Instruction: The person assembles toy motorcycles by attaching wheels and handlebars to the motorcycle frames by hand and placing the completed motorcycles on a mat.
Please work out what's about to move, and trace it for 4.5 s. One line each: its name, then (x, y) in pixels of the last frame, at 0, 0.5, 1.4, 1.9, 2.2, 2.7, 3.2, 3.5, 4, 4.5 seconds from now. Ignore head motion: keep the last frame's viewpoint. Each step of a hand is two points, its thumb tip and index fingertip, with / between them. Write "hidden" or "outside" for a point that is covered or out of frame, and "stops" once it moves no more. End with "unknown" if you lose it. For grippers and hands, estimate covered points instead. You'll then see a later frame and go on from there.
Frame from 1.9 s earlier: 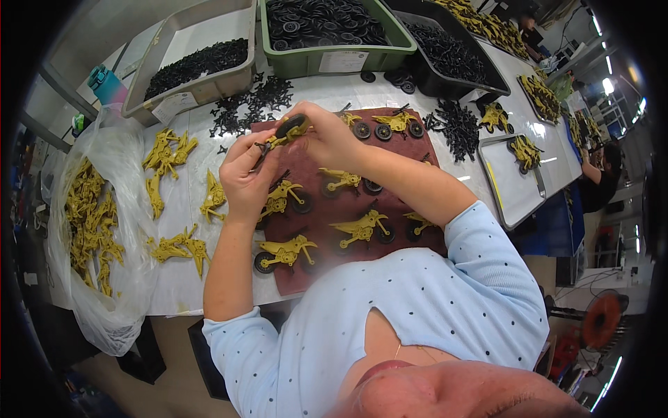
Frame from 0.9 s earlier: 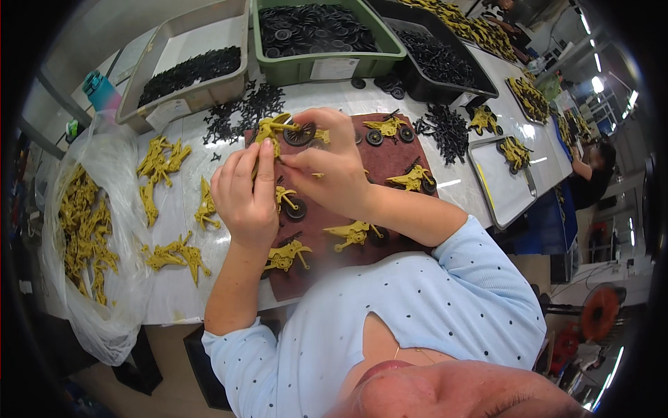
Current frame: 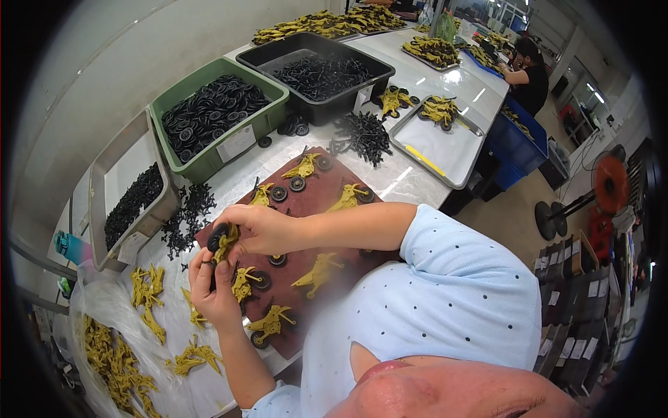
yellow toy motorcycle with black wheels: (221, 247) (232, 249) (227, 249) (235, 255) (240, 261) (232, 253) (222, 252) (222, 255) (216, 258) (221, 254)
left hand: (220, 259)/(214, 251) (231, 262)/(219, 248) (232, 270)/(214, 260) (239, 269)/(223, 260) (241, 274)/(226, 263) (200, 265)/(204, 238) (220, 265)/(206, 250) (216, 269)/(208, 255) (201, 270)/(201, 260) (221, 260)/(206, 250)
right hand: (234, 261)/(215, 234) (240, 258)/(228, 240) (237, 252)/(214, 221) (249, 264)/(231, 240) (253, 265)/(231, 246) (258, 250)/(254, 262) (249, 250)/(225, 228) (249, 245)/(227, 231) (242, 255)/(223, 238) (236, 251)/(223, 229)

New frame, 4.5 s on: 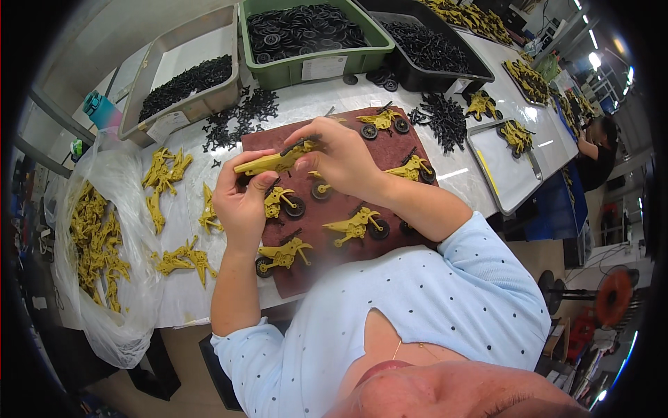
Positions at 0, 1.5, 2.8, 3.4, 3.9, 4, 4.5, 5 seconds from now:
yellow toy motorcycle with black wheels: (276, 162) (276, 176) (289, 175) (284, 186) (287, 177) (288, 182) (289, 192) (296, 185)
left hand: (274, 168)/(260, 152) (286, 181)/(260, 173) (290, 188)/(278, 160) (294, 199)/(280, 170) (295, 186)/(281, 168) (300, 188)/(286, 170) (297, 195)/(288, 173) (287, 194)/(289, 171)
right hand: (293, 166)/(289, 138) (299, 165)/(290, 147) (302, 192)/(292, 161) (289, 203)/(291, 172) (297, 196)/(293, 155) (306, 183)/(295, 143) (307, 193)/(299, 181) (317, 196)/(308, 192)

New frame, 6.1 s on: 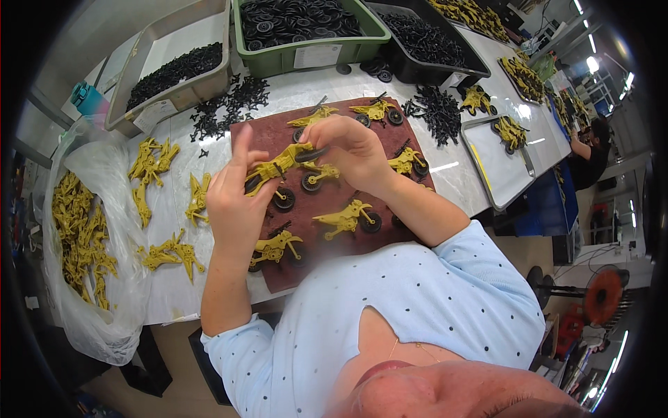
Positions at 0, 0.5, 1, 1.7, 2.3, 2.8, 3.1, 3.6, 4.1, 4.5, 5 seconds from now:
yellow toy motorcycle with black wheels: (280, 165) (281, 142) (292, 173) (289, 181) (285, 171) (285, 158) (297, 163) (304, 160) (306, 154) (291, 158) (275, 136)
left hand: (285, 180)/(264, 143) (273, 172)/(266, 149) (299, 185)/(270, 139) (291, 202)/(275, 176) (280, 176)/(268, 164) (282, 187)/(275, 168) (281, 182)/(279, 156) (283, 181)/(275, 161) (277, 170)/(272, 155) (270, 168)/(266, 154) (225, 140)/(221, 133)
right hand: (319, 158)/(318, 146) (325, 146)/(304, 132) (315, 182)/(301, 158) (318, 186)/(301, 166) (310, 187)/(299, 163) (314, 151)/(313, 136) (308, 169)/(303, 134) (304, 165)/(297, 142) (297, 156)/(293, 138) (287, 147)/(292, 138) (531, 210)/(503, 244)

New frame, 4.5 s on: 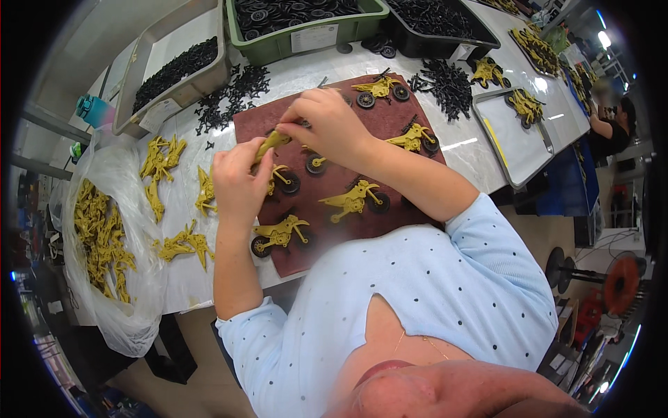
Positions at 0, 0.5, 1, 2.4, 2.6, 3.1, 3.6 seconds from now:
yellow toy motorcycle with black wheels: (270, 144) (247, 127) stops
left hand: (270, 153)/(265, 141) (230, 131)/(226, 124) (228, 139)/(226, 120) (168, 221)/(158, 214) (193, 248)/(182, 255) (203, 263)/(183, 268) (295, 115)/(291, 94)
right hand: (285, 132)/(288, 122) (527, 188)/(489, 231) (565, 226)/(548, 249) (545, 240)/(536, 263) (538, 237)/(529, 262) (545, 236)/(541, 262) (308, 89)/(317, 79)

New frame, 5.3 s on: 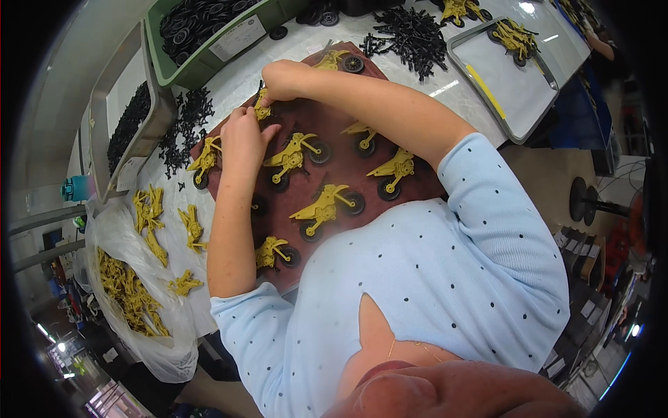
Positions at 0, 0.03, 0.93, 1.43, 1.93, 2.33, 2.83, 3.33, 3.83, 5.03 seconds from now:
yellow toy motorcycle with black wheels: (262, 104) (262, 104) (255, 147) (248, 143) (249, 139) (256, 159) (261, 180) (244, 169) (219, 167) (254, 169)
left hand: (265, 124)/(252, 114) (266, 123)/(253, 115) (259, 159)/(250, 136) (263, 166)/(248, 141) (265, 157)/(252, 138) (274, 172)/(259, 147) (278, 181)/(264, 162) (264, 172)/(243, 151) (253, 177)/(224, 157) (267, 174)/(247, 156)
right hand: (262, 108)/(273, 90) (262, 108)/(273, 90) (277, 153)/(256, 132) (281, 173)/(278, 144) (277, 157)/(287, 149) (287, 161)/(264, 119) (292, 174)/(269, 149) (275, 163)/(255, 123) (274, 167)/(270, 157) (288, 167)/(262, 140)

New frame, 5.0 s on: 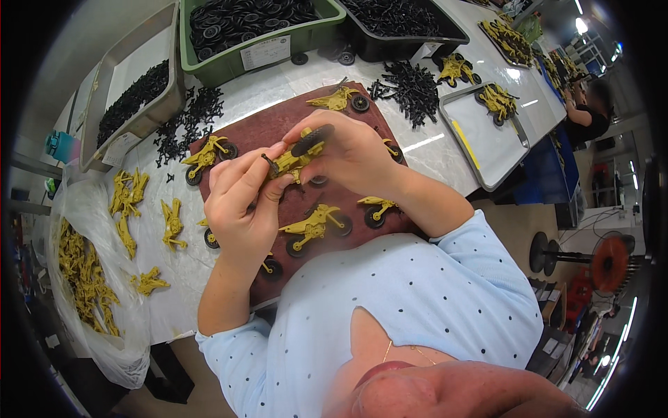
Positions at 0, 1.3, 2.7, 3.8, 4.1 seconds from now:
yellow toy motorcycle with black wheels: (292, 158) (269, 142) (274, 134) stops
left hand: (285, 174)/(274, 151) (262, 157)/(256, 134) (139, 251)/(129, 249) (107, 279)/(105, 281) (114, 292)/(117, 292)
right hand: (301, 174)/(290, 141) (294, 142)/(279, 121) (295, 128)/(295, 113) (323, 146)/(320, 133) (324, 148)/(322, 134)

